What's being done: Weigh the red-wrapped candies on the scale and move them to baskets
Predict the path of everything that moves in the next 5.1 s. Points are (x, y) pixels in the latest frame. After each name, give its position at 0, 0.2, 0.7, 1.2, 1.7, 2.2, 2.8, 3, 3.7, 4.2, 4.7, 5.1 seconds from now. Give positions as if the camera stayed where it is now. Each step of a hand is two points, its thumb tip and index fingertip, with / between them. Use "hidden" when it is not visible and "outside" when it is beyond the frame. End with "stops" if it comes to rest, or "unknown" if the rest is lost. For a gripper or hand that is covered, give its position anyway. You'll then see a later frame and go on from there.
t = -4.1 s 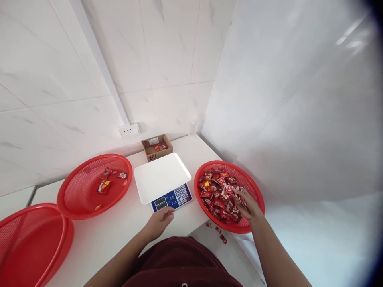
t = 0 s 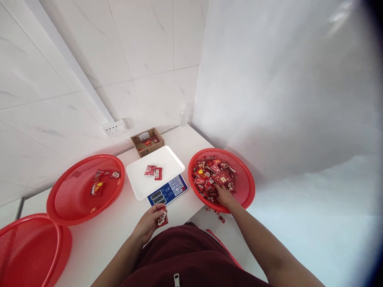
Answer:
dark red candy packet with white print: (162, 218) (161, 218) (163, 218) (161, 219) (153, 222) (140, 231) (142, 228) (143, 228) (150, 200) (155, 169) stops
bunch of small red candies: hidden hidden hidden hidden (188, 171) (168, 167) (164, 172) stops
left hand: (166, 211)/(165, 206) (165, 211)/(164, 207) (167, 211)/(166, 207) (165, 211)/(163, 207) (159, 214)/(157, 209) (147, 220)/(146, 216) (149, 217)/(148, 214) (150, 218)/(149, 214) (153, 193)/(149, 188) (155, 198)/(155, 202) (149, 208)/(149, 219) (150, 206)/(150, 216)
right hand: (215, 198)/(213, 185) (218, 185)/(217, 183) (205, 192)/(204, 186) (207, 188)/(202, 177) (187, 174)/(185, 168) (168, 168)/(167, 161) (165, 165)/(167, 163) (172, 169)/(173, 166) (200, 192)/(199, 185) stops

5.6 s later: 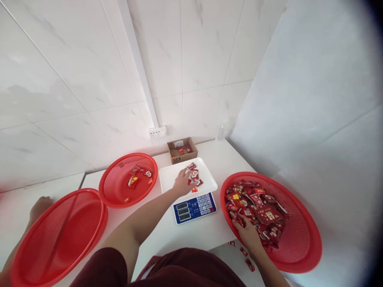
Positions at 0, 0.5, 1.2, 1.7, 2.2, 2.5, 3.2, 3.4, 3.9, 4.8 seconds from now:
red plastic basket: (129, 180) (129, 180) (128, 182) (109, 213) (68, 281) (38, 265) stops
red plastic basket: (59, 238) (59, 238) (59, 238) (87, 206) (106, 184) (108, 182) (130, 182) stops
left hand: (195, 183)/(193, 172) (198, 177)/(194, 171) (123, 196)/(108, 190) unknown

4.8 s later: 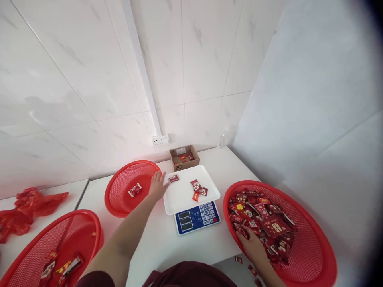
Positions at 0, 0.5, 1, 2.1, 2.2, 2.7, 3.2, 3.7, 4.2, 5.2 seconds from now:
bunch of small red candies: (200, 192) (203, 191) (197, 185) (191, 186) (189, 187) (146, 185) (141, 188) stops
red candy packet with gold label: hidden hidden hidden hidden hidden hidden (240, 219) (189, 181) stops
left hand: (168, 182)/(163, 172) (209, 194)/(204, 182) (200, 188)/(197, 183) (191, 187)/(192, 186) (189, 188)/(191, 187) (153, 189)/(147, 180) (144, 203)/(144, 199) (173, 215)/(173, 208) (184, 223)/(186, 217) (188, 230)/(191, 226)
right hand: (239, 230)/(238, 225) (239, 229)/(238, 226) (239, 230)/(238, 226) (239, 229)/(239, 225) (238, 229)/(238, 225) (238, 230)/(239, 226) (233, 218)/(234, 217) (224, 203)/(227, 193) (248, 243)/(264, 228) (277, 238)/(274, 232)

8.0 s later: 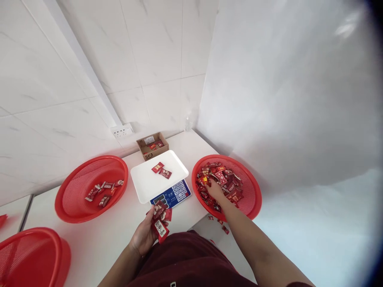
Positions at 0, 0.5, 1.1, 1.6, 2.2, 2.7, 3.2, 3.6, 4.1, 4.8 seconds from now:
red candy packet with white picture: (158, 210) (155, 210) (162, 208) (163, 200) (154, 181) stops
red candy packet with white print: (167, 215) (163, 213) (171, 213) (167, 219) (166, 219) (163, 181) stops
red candy packet with white label: (161, 230) (157, 228) (163, 227) (157, 235) (158, 235) (154, 230) (154, 227) (160, 227) (160, 230) (159, 230)
left hand: (156, 206)/(162, 208) (152, 205)/(159, 207) (160, 203)/(168, 207) (163, 220)/(164, 215) (161, 215)/(159, 215) (151, 228)/(149, 215) (151, 221)/(149, 211) (158, 220)/(157, 211) (159, 221)/(158, 213) (159, 222)/(158, 214)
right hand: (207, 184)/(207, 179) (222, 179)/(221, 177) (205, 190)/(204, 186) (163, 198)/(164, 199) (164, 217)/(166, 217) (169, 199)/(169, 195) (217, 200)/(218, 195) (216, 200)/(217, 195) (223, 198)/(223, 196) (214, 197)/(217, 194)

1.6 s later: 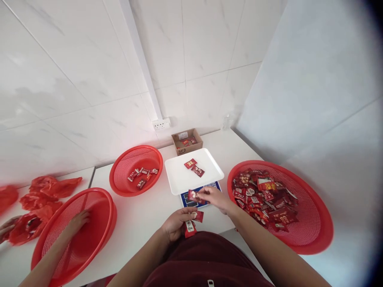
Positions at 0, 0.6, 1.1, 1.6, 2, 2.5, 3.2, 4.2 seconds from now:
red candy packet with white picture: (194, 195) (186, 176) stops
red candy packet with white print: (198, 216) (196, 215) (195, 177) stops
red candy packet with white label: (190, 228) (190, 228) (185, 222) (185, 219) (192, 221) stops
left hand: (197, 216)/(197, 211) (195, 210)/(191, 209) (183, 219)/(181, 207) (183, 213)/(181, 202) (190, 214)/(189, 205) (191, 215)/(190, 207) stops
right hand: (197, 194)/(197, 195) (197, 213)/(198, 214) (202, 197)/(201, 192) (258, 212)/(259, 207) (256, 212)/(257, 206) (268, 213)/(266, 210) (253, 208)/(258, 205) (263, 209)/(260, 209)

